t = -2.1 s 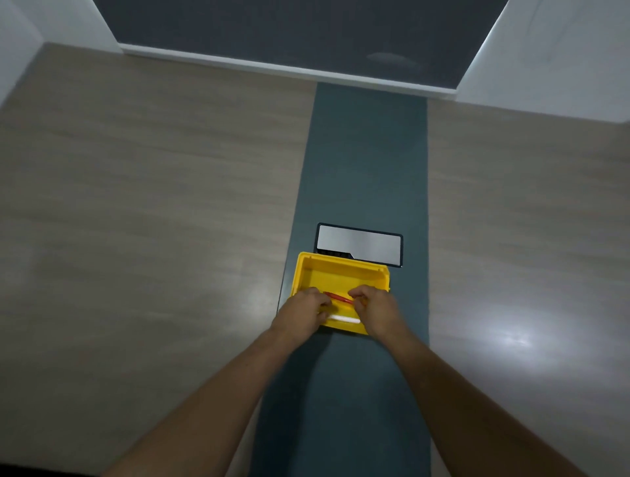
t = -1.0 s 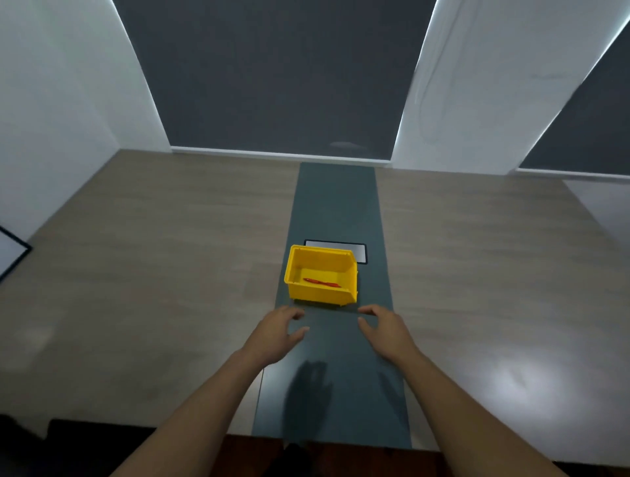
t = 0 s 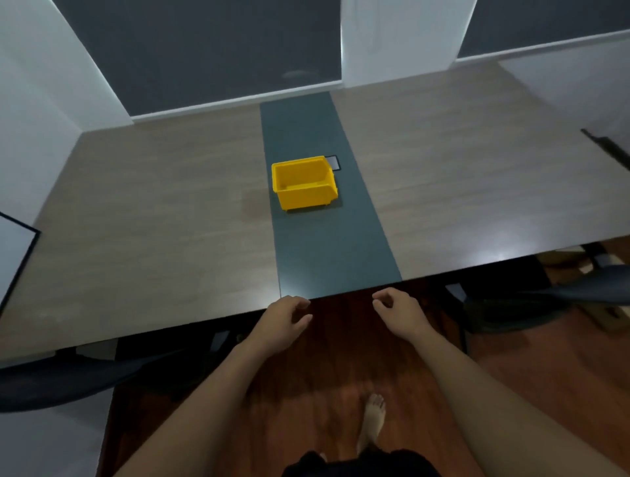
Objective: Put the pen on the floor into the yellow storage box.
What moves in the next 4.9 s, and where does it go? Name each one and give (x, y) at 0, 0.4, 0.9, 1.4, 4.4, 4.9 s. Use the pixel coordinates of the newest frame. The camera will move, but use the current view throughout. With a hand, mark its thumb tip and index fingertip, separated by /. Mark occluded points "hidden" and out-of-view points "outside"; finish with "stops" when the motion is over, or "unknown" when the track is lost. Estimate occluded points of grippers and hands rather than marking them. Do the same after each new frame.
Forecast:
left hand: (311, 313)/(307, 299) (335, 371)/(338, 356) outside outside unknown
right hand: (376, 301)/(375, 297) (411, 392)/(409, 386) outside outside unknown

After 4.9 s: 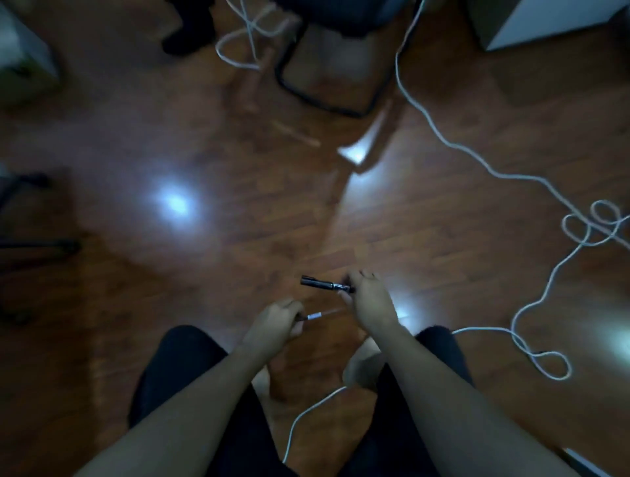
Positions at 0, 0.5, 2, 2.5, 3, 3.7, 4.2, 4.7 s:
black marker: (328, 285) (218, 206) hidden hidden hidden hidden hidden outside
clear pen with white label: hidden (68, 316) hidden hidden hidden hidden hidden outside
right hand: (341, 286)/(340, 280) (251, 238)/(256, 210) unknown

